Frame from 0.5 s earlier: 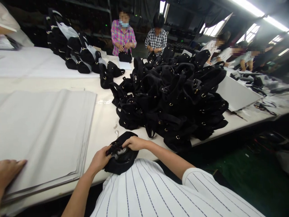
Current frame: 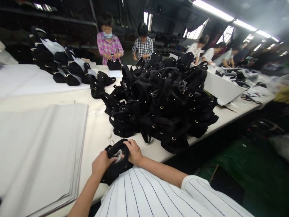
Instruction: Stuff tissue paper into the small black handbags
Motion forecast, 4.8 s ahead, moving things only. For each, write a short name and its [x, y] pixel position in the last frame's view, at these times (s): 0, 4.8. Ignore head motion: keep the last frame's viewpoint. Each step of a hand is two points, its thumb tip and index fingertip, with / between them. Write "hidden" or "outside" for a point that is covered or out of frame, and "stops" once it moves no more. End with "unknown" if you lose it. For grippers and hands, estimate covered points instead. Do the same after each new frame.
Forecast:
small black handbag: [116, 162] [120, 154]
left hand: [116, 156]/[108, 150] outside
right hand: [123, 156]/[124, 143] [58, 155]/[66, 148]

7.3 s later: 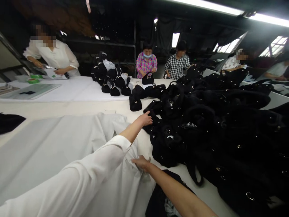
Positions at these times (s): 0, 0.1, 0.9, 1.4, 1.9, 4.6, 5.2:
small black handbag: [164, 198] [164, 198] [164, 198] [164, 198] [164, 198] [170, 209] [169, 205]
white tissue paper sheet: [90, 158] [92, 155] [240, 105] [233, 142] [252, 174] outside [270, 212]
left hand: [150, 120]/[151, 122] [152, 122]/[152, 123] [228, 186]/[189, 140] [183, 170]/[182, 163] [217, 202]/[222, 189] [172, 201]/[165, 190] [181, 207]/[172, 194]
right hand: [129, 161]/[130, 160] [129, 160]/[129, 160] [247, 157]/[231, 145] [235, 174]/[224, 168] [225, 214]/[210, 169] [175, 209]/[169, 199] [170, 210]/[167, 206]

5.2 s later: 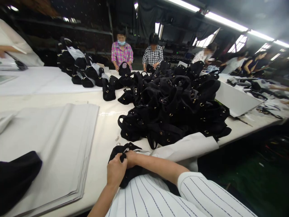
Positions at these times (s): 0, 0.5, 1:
white tissue paper sheet: [181, 151] [186, 162] [177, 151]
left hand: [125, 159]/[123, 154] [108, 154]/[113, 156] [112, 169]/[109, 166]
right hand: [124, 166]/[123, 165] [124, 162]/[118, 157] [125, 160]/[123, 162]

